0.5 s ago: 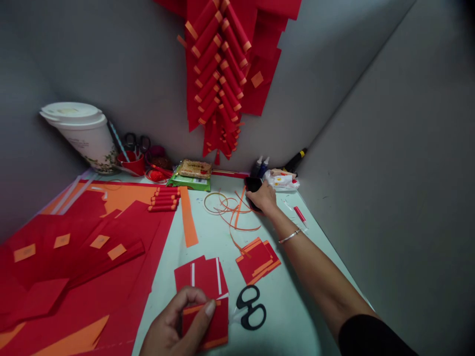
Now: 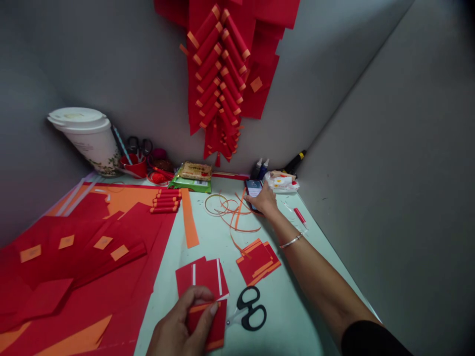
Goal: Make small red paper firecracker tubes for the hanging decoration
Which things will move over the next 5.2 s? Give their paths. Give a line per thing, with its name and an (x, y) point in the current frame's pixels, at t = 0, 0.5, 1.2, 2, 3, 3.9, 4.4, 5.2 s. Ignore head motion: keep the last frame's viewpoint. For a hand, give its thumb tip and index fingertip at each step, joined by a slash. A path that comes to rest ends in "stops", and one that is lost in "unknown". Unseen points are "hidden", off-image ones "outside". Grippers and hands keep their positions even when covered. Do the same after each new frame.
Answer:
red paper card with orange trim: hidden (204, 326) outside stops
smartphone in red case: (255, 194) (239, 212) (178, 285) (180, 288) (188, 290) (190, 290) (187, 289) (183, 288)

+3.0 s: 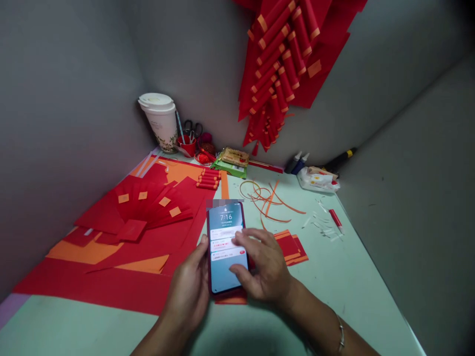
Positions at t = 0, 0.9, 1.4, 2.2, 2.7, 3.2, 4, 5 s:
right hand: (236, 269)/(239, 237) (234, 283)/(235, 257) (233, 293)/(233, 266) (235, 317)/(230, 285) (235, 321)/(230, 287) (258, 281)/(256, 257) (249, 244)/(240, 233) (249, 243)/(240, 233)

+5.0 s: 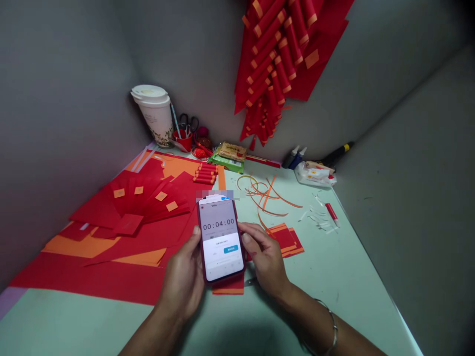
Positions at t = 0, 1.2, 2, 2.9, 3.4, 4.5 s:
red paper card with orange trim: (229, 286) (229, 286) (235, 272) (241, 263) (239, 261) (236, 265)
smartphone in red case: (220, 238) (283, 192) (285, 185) stops
long thin orange paper strip: hidden (261, 216) (261, 216) (261, 216) (261, 215) (253, 250)
left hand: (205, 228)/(216, 217) (215, 229)/(227, 231) (237, 262)/(236, 252) (237, 249)/(229, 247) (240, 245)/(233, 246) (239, 251)/(237, 250)
right hand: (245, 236)/(236, 226) (290, 194)/(285, 198) (296, 186)/(295, 186) (282, 236)/(272, 233) (268, 225)/(260, 227) (255, 257)/(257, 264)

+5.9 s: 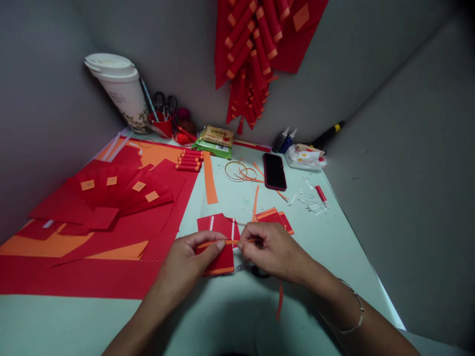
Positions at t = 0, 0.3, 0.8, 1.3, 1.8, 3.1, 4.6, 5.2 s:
red paper card with orange trim: (217, 258) (217, 259) (218, 260) (222, 259) (224, 260) (226, 259) (206, 253) (207, 251)
black-handled scissors: (245, 265) (245, 265) (245, 265) (245, 265) (245, 265) (245, 265) (246, 265) (250, 273)
long thin orange paper strip: (235, 242) (235, 242) (235, 244) (238, 244) (238, 244) (236, 245) (236, 217) (229, 216)
left hand: (226, 241)/(226, 243) (227, 242)/(226, 244) (226, 244)/(226, 246) (229, 246)/(232, 249) (227, 241)/(229, 244) (228, 244)/(230, 245) (214, 229)/(211, 225) (212, 229)/(211, 228)
right hand: (245, 248)/(246, 255) (245, 249)/(246, 255) (244, 249)/(245, 255) (238, 251)/(237, 246) (239, 250)/(239, 251) (236, 249)/(236, 253) (267, 269)/(247, 265) (255, 301)/(242, 274)

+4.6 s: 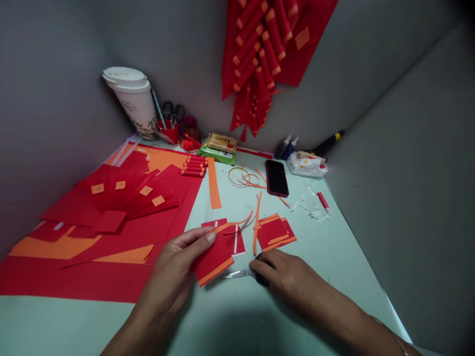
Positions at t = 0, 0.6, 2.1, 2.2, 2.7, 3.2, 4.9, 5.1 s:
red paper card with orange trim: (212, 257) (214, 256) (219, 263) (219, 263) (206, 247) (215, 255) (282, 228) (282, 228)
black-handled scissors: (249, 271) (254, 279) (248, 280) (248, 280) (250, 277) (241, 290) stops
long thin orange paper strip: (242, 222) (235, 221) (238, 228) (239, 228) (220, 264) stops
left hand: (221, 233)/(217, 230) (218, 234)/(217, 233) (225, 240)/(222, 240) (225, 240)/(222, 240) (210, 226)/(205, 225) (221, 236)/(217, 236) (210, 231)/(204, 226) (209, 233)/(205, 227)
right hand: (271, 275)/(251, 270) (259, 307)/(246, 280) (247, 297)/(236, 270) (246, 296)/(236, 270) (256, 297)/(242, 273) (254, 291)/(243, 281) (221, 240)/(228, 225) (223, 240)/(230, 230)

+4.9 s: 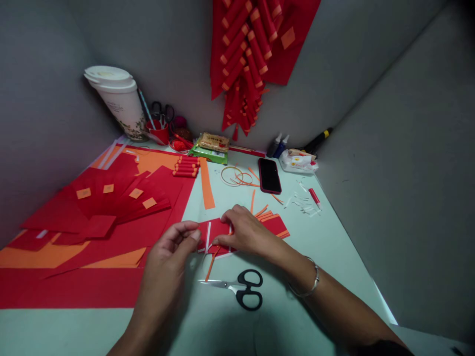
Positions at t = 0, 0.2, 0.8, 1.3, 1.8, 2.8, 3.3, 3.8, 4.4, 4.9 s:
red paper card with white tape strips: (219, 236) (219, 238) (213, 235) (219, 251) (217, 254) (219, 255) (219, 253) stops
left hand: (203, 232)/(196, 227) (202, 233)/(198, 228) (207, 231)/(202, 231) (212, 239)/(212, 239) (213, 242)/(216, 242) (214, 245)/(219, 246) (215, 244)/(221, 241) stops
right hand: (214, 240)/(222, 225) (217, 240)/(223, 229) (220, 227)/(221, 219) (219, 236)/(210, 235) (221, 241)/(213, 243) (225, 238)/(215, 240) stops

